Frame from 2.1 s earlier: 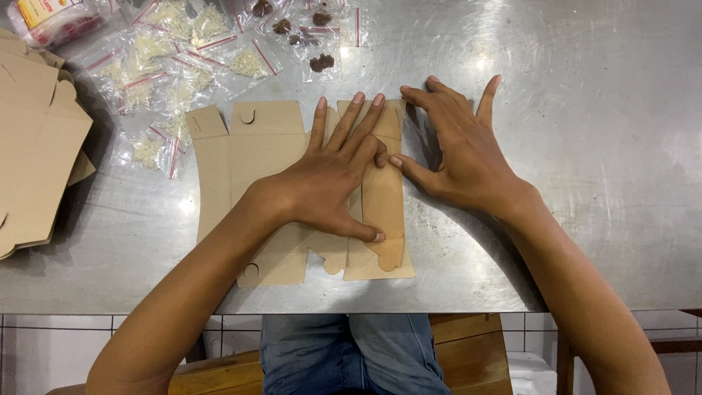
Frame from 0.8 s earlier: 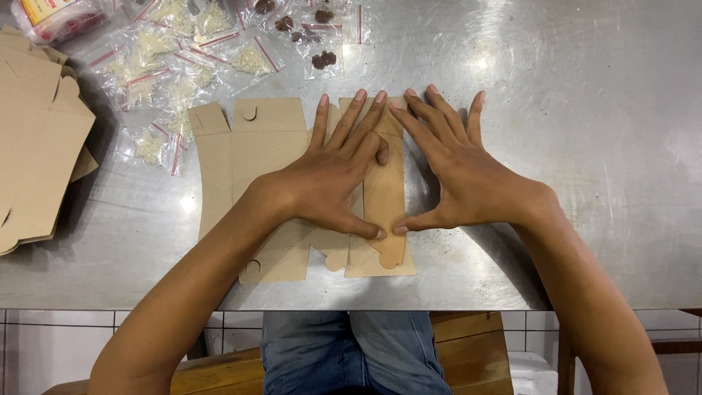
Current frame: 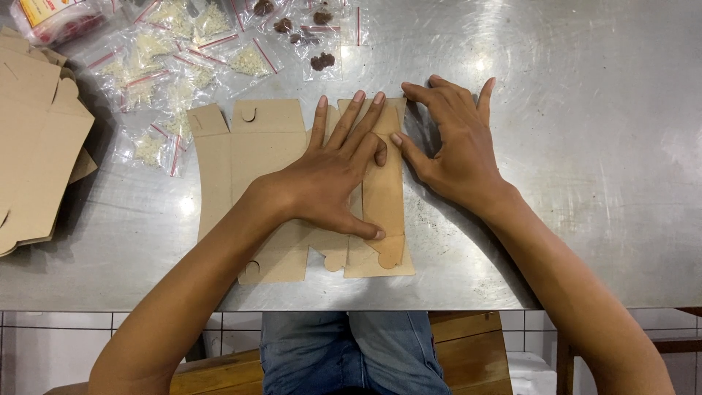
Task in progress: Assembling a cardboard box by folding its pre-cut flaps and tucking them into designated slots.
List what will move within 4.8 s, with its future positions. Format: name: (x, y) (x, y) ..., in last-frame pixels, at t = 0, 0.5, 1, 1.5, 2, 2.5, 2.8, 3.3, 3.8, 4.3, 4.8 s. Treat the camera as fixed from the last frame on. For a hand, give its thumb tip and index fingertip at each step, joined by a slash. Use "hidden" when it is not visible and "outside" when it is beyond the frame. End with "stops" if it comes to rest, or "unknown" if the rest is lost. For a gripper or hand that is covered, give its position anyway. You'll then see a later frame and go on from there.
flat brown cardboard box blank: (305, 191) (306, 190) (305, 190) (305, 189) (306, 191) (315, 194) (322, 194) (322, 187) (313, 174) (314, 191) (299, 203)
left hand: (382, 243)/(381, 157) (382, 243)/(372, 173) (381, 244)/(375, 167) (382, 243)/(373, 169) (379, 241)/(370, 176) (357, 175)/(353, 82) (346, 162)/(343, 101) (314, 153)/(305, 101) (283, 167)/(275, 129) (241, 188)/(264, 184) (327, 305)/(306, 227)
right hand: (395, 137)/(405, 89) (390, 185)/(401, 89) (394, 233)/(393, 101) (389, 199)/(393, 95) (395, 154)/(402, 93) (361, 209)/(403, 102) (420, 201)/(430, 94) (441, 172)/(454, 60) (451, 144)/(453, 100) (435, 175)/(419, 196) (423, 212)/(410, 221)

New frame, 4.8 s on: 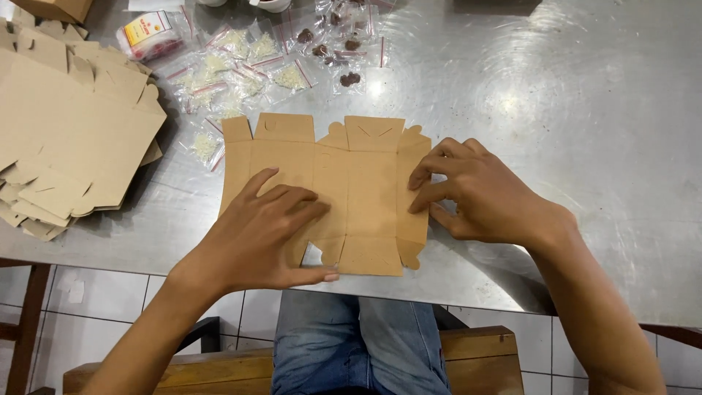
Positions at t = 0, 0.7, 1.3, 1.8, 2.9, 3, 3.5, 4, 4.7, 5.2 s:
flat brown cardboard box blank: (319, 192) (310, 188) stops
left hand: (336, 281)/(324, 213) (377, 254)/(371, 167) (391, 236)/(386, 138) (390, 245)/(385, 139) (381, 210)/(385, 141) stops
right hand: (429, 209)/(416, 215) (394, 209)/(390, 121) (387, 217)/(398, 110) (385, 212)/(401, 108) (389, 180)/(397, 108) (390, 191)/(397, 109) (386, 240)/(391, 117) (388, 193)/(399, 103) (388, 180)/(400, 106) (384, 233)/(393, 114)

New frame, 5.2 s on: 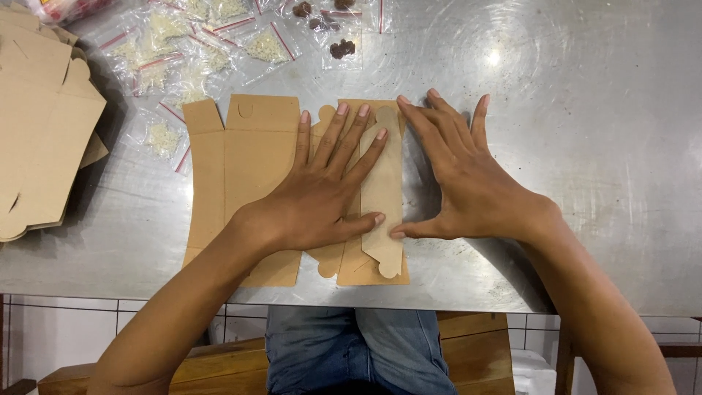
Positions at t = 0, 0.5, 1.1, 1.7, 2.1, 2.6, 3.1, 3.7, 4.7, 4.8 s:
left hand: (386, 217)/(388, 131) (387, 217)/(388, 132) (385, 215)/(388, 132) (386, 216)/(388, 131) (387, 217)/(388, 131) (387, 216)/(388, 132) (385, 216)/(389, 131) (386, 218)/(387, 130) (387, 217)/(378, 119) (391, 222)/(373, 114)
right hand: (390, 240)/(403, 100) (391, 220)/(405, 93) (395, 151)/(415, 81) (392, 215)/(406, 94) (391, 244)/(400, 104) (392, 176)/(408, 89) (392, 170)/(407, 96) (391, 252)/(395, 112) (398, 147)/(405, 99) (405, 152)/(403, 109)

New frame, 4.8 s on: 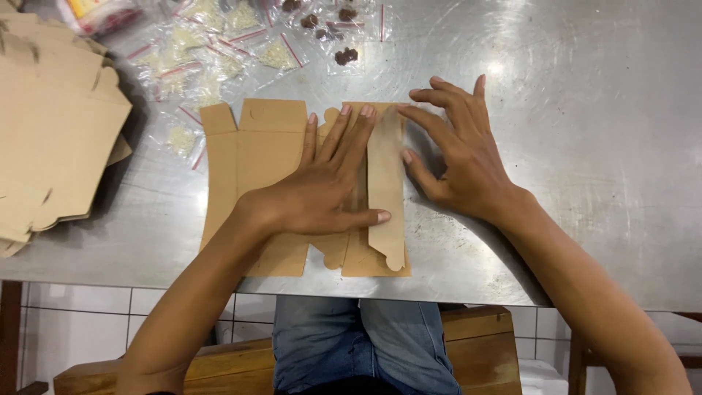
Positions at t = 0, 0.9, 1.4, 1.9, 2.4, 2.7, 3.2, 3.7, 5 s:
flat brown cardboard box blank: (307, 187) (325, 214) (257, 139) (383, 91) (402, 99) (397, 96) stops
left hand: (392, 216)/(374, 115) (302, 276)/(340, 214) (326, 110)/(316, 84) (414, 65)/(408, 62) (435, 117)/(494, 64) (468, 159)/(475, 95) (462, 172)/(474, 89) (456, 181)/(477, 88) (456, 185)/(478, 89)
right hand: (404, 149)/(401, 110) (441, 189)/(450, 185) (418, 220)/(419, 163) (474, 176)/(478, 185) (501, 192)/(477, 183) (476, 177)/(468, 167) (474, 179)/(460, 147) (468, 180)/(460, 128) (476, 191)/(463, 111)

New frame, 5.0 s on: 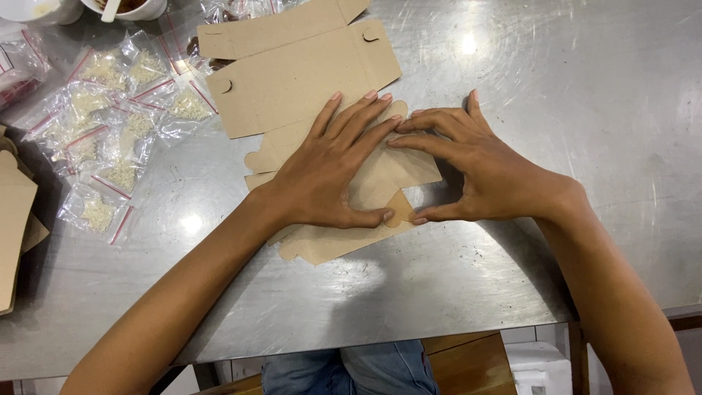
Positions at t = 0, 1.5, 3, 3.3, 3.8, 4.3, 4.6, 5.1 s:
left hand: (395, 219)/(401, 117) (394, 220)/(401, 117) (394, 219)/(400, 116) (395, 219)/(402, 118) (395, 220)/(402, 119) (280, 257)/(306, 145) (300, 264)/(306, 144) (319, 236)/(302, 135)
right hand: (418, 222)/(389, 143) (413, 211)/(388, 139) (403, 199)/(390, 137) (412, 214)/(389, 139) (412, 216)/(390, 142) (382, 190)/(371, 150) (392, 192)/(335, 178) (375, 204)/(331, 216)

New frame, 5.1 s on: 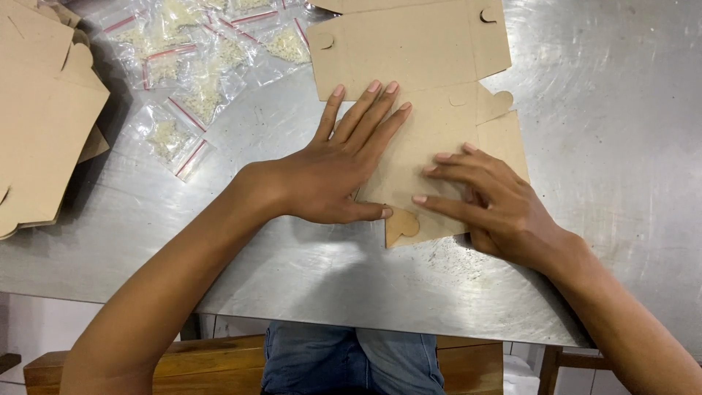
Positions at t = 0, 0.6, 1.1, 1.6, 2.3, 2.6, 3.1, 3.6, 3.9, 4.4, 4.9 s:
left hand: (395, 216)/(408, 107) (389, 241)/(410, 108) (389, 242)/(414, 110) (392, 217)/(412, 111) (393, 238)/(411, 109) (389, 249)/(412, 109) (393, 254)/(412, 112) (391, 220)/(413, 111) (393, 209)/(413, 111) (389, 242)/(412, 109) (392, 256)/(413, 109)
right hand: (458, 196)/(421, 198) (441, 208)/(402, 226) (441, 208)/(403, 225) (443, 207)/(404, 226) (448, 208)/(409, 224) stops

